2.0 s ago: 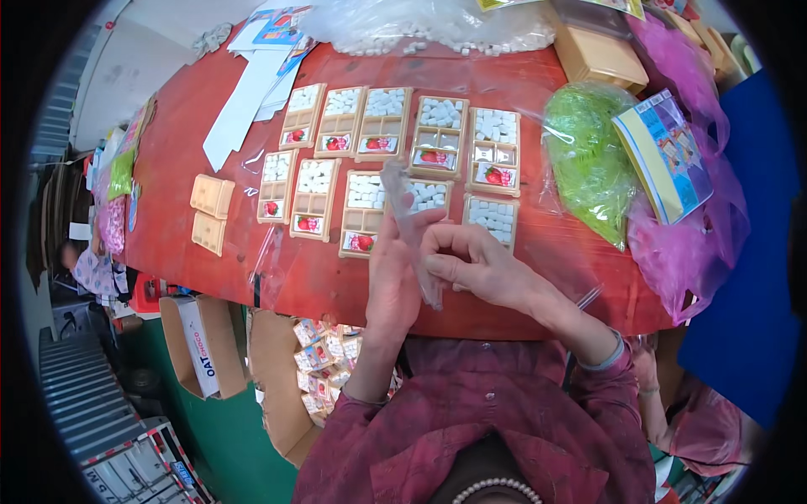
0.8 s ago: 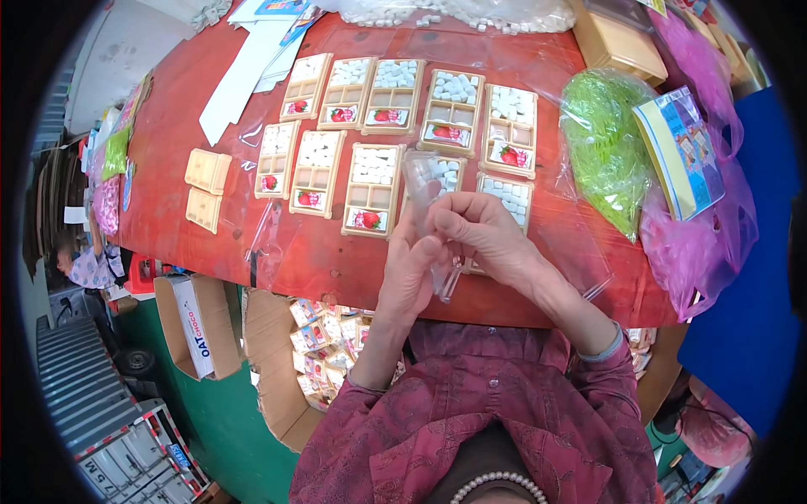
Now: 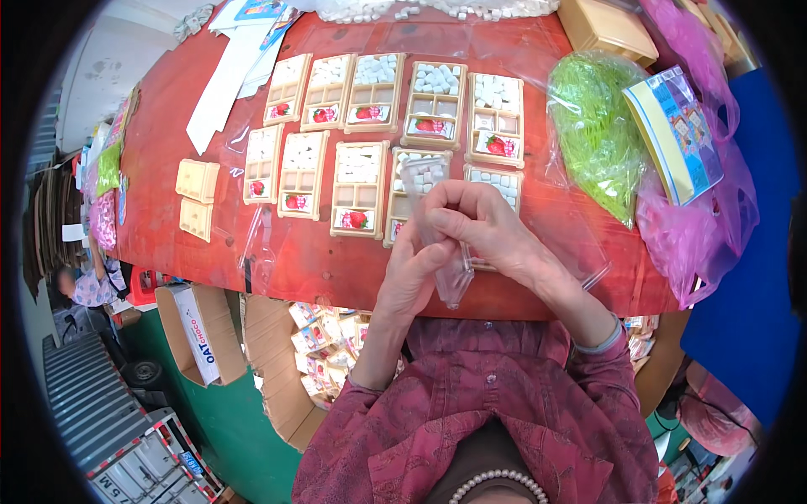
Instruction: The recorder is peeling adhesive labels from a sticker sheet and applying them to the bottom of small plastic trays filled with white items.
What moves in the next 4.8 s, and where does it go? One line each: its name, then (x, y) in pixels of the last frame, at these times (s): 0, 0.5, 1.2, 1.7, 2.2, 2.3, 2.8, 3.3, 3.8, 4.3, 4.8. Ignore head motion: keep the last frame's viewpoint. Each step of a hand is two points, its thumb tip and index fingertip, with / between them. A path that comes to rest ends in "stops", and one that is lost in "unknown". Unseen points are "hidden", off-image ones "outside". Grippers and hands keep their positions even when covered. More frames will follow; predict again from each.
clear plastic lid: (439, 232) (450, 225) (558, 216) (571, 199) (597, 233) (594, 237) (581, 248) (499, 120) (499, 117) (494, 117) (497, 111)
clear plastic lid: (432, 232) (429, 220) (555, 53) (600, 7) hidden hidden hidden hidden hidden hidden hidden
left hand: (440, 246)/(444, 200) (435, 223)/(450, 190) (563, 85)/(535, 14) (619, 46)/(627, 27) (534, 61)/(533, 46) (479, 124)/(478, 104) (494, 269)/(504, 210) (486, 263)/(492, 220) (490, 152)/(487, 129) (487, 149)/(486, 120) (494, 135)/(491, 104)
right hand: (427, 217)/(429, 231) (451, 202)/(447, 217) (568, 204)/(558, 203) (571, 218)/(562, 216) (612, 216)/(603, 207) (613, 222)/(607, 208) (597, 246)/(596, 226) (515, 118)/(512, 103) (511, 110)/(521, 117) (506, 116)/(516, 121) (514, 128)/(523, 113)

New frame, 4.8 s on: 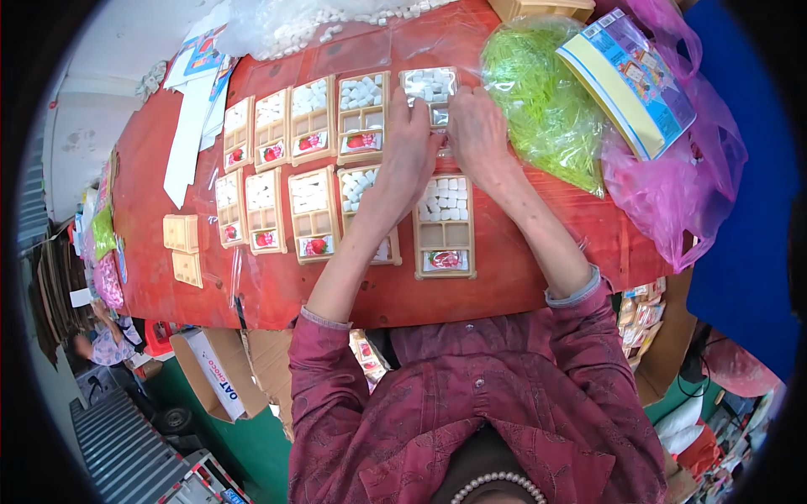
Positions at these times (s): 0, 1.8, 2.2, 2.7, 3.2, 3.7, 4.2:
clear plastic lid: (426, 43) (449, 44) (476, 47) (485, 108) (424, 203) (383, 217) (387, 214)
beige tray of white candies: (368, 215) (368, 215) (368, 215) (368, 215) (376, 216) (385, 215) (390, 213)
left hand: (435, 133)/(424, 103) (455, 144)/(434, 93) (446, 146)/(439, 99) (408, 137)/(404, 99) (369, 239)/(361, 210) (375, 250)/(353, 223) (407, 247)/(380, 211)
right hand: (458, 120)/(464, 103) (478, 71)/(478, 66) (493, 34)/(494, 28) (527, 107)/(520, 117) (455, 173)/(457, 187) (408, 211)/(412, 221) (415, 229)/(422, 223)

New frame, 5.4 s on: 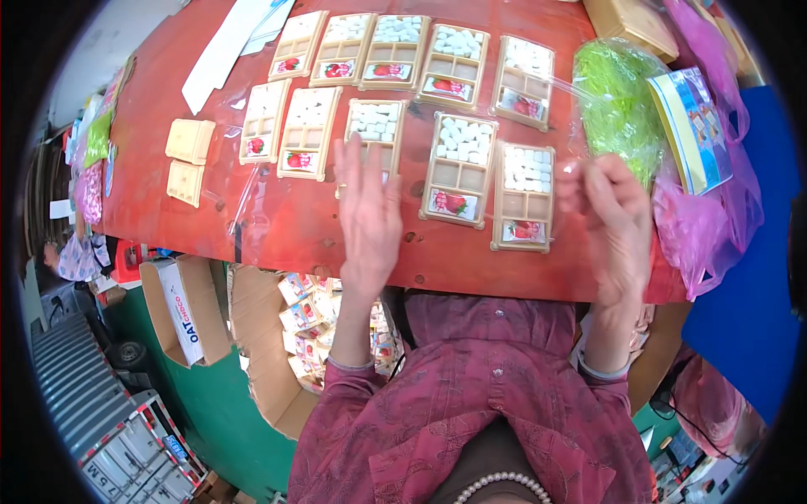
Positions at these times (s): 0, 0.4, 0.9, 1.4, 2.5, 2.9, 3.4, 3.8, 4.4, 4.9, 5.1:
clear plastic lid: (545, 141) (375, 145) (373, 146) (377, 152) (371, 149) stops
clear plastic lid: hidden hidden hidden hidden hidden hidden (535, 20) (530, 21) (536, 10) (466, 54) (456, 61)
left hand: (401, 178)/(383, 144) (323, 169)/(333, 152) (366, 173)/(349, 153) (373, 192)/(354, 165) (410, 198)/(390, 158) (451, 225)/(438, 179) (471, 224)/(465, 171) unknown
right hand: (593, 170)/(581, 172) (407, 119)/(399, 130) (407, 140)/(405, 116) (380, 148)/(377, 111) (437, 182)/(453, 131) (451, 170)/(464, 129) (517, 119)/(504, 91) (563, 44)/(557, 40) (574, 22)/(568, 17) (489, 56)/(480, 61) (472, 60)/(464, 67)

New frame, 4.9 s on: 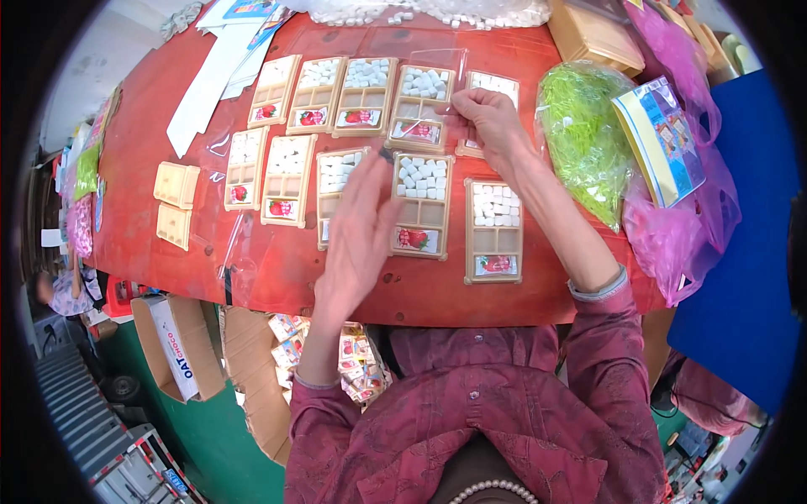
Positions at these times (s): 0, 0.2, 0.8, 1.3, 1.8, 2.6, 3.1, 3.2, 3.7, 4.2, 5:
clear plastic lid: (422, 44) (422, 44) (422, 44) (420, 40) (379, 38) (363, 94) (364, 97) (364, 95) (365, 94) (375, 89) (375, 89)
clear plastic lid: hidden hidden hidden hidden hidden (333, 43) (333, 43) (333, 43) (333, 43) (331, 42) (321, 69)
left hand: (397, 199)/(385, 159) (394, 150)/(387, 127) (417, 142)/(413, 121) (424, 133)/(422, 116) (355, 130)/(349, 110) (353, 122)/(345, 105) (365, 131)/(356, 118) (365, 132)/(357, 112) (367, 129)/(362, 107) (389, 130)/(379, 92) (290, 108)/(291, 106)
right hand: (451, 94)/(443, 100) (436, 99)/(429, 106) (431, 115)/(432, 98) (417, 57)/(408, 54) (419, 30)/(420, 28) (391, 88)/(396, 91) (390, 116)/(383, 97) (387, 120)/(380, 98) (388, 124)/(382, 101) (352, 66)/(348, 60) (347, 74)/(346, 85)

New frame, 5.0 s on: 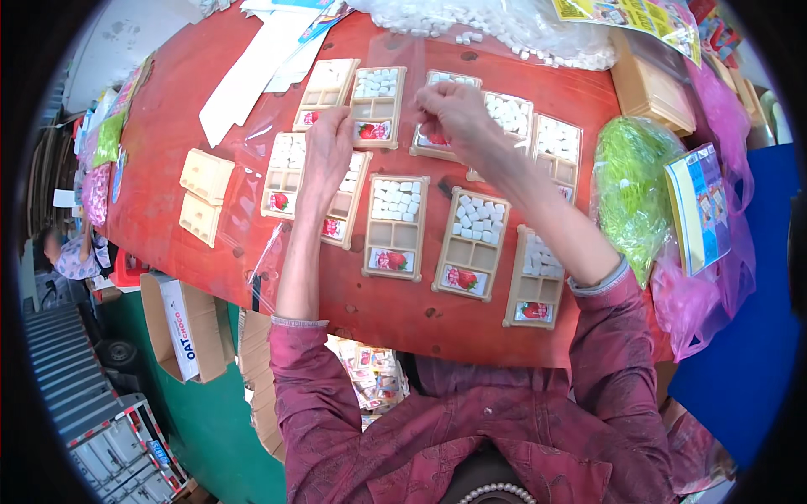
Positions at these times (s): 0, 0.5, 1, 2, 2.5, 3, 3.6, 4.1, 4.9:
clear plastic lid: (446, 116) (446, 116) (446, 116) (446, 113) (441, 113) (429, 106) (419, 96) stops
clear plastic lid: (393, 86) (377, 102) (385, 104) (378, 100) stops
left hand: (347, 116)/(347, 113) (366, 114)/(358, 109) (400, 126)/(373, 116) (479, 143)/(426, 88) (463, 140)/(417, 84) (453, 142)/(401, 92) (449, 126)/(400, 96) stops
right hand: (417, 93)/(413, 104) (390, 121)/(390, 134) (462, 73)/(466, 70) (460, 64)/(462, 66) outside outside (457, 32)/(457, 33) (449, 93)/(444, 86) (453, 102)/(453, 97)

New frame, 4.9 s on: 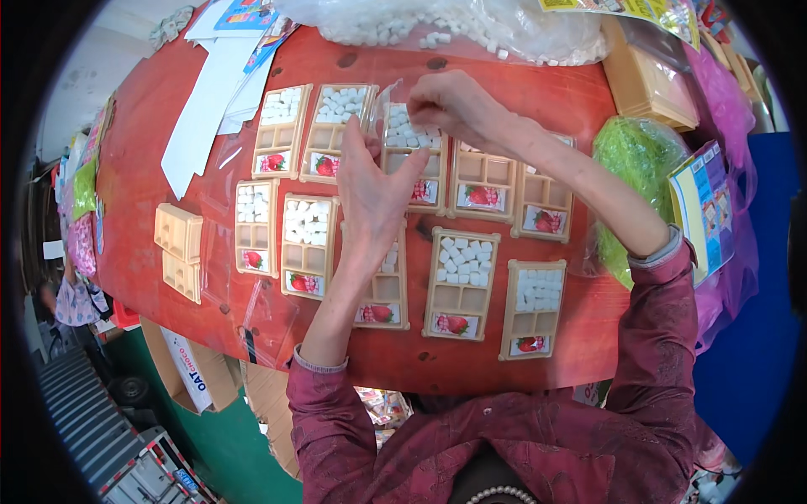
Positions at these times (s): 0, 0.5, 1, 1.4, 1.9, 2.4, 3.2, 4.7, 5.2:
clear plastic lid: (382, 126) (383, 126) (397, 131) (412, 151) stops
left hand: (424, 155)/(364, 121) (426, 152)/(356, 119) (442, 158)/(377, 113) (440, 157)/(391, 120) (438, 159)/(391, 116) (449, 160)/(408, 109) (447, 155)/(412, 109) (234, 155)/(234, 151) (196, 154)/(198, 158)
right hand: (422, 121)/(422, 115) (417, 172)/(404, 120) (470, 93)/(449, 60) (440, 122)/(429, 111) (455, 135)/(427, 111) (454, 139)/(424, 104) outside (435, 90)/(425, 80) (340, 188)/(316, 146)

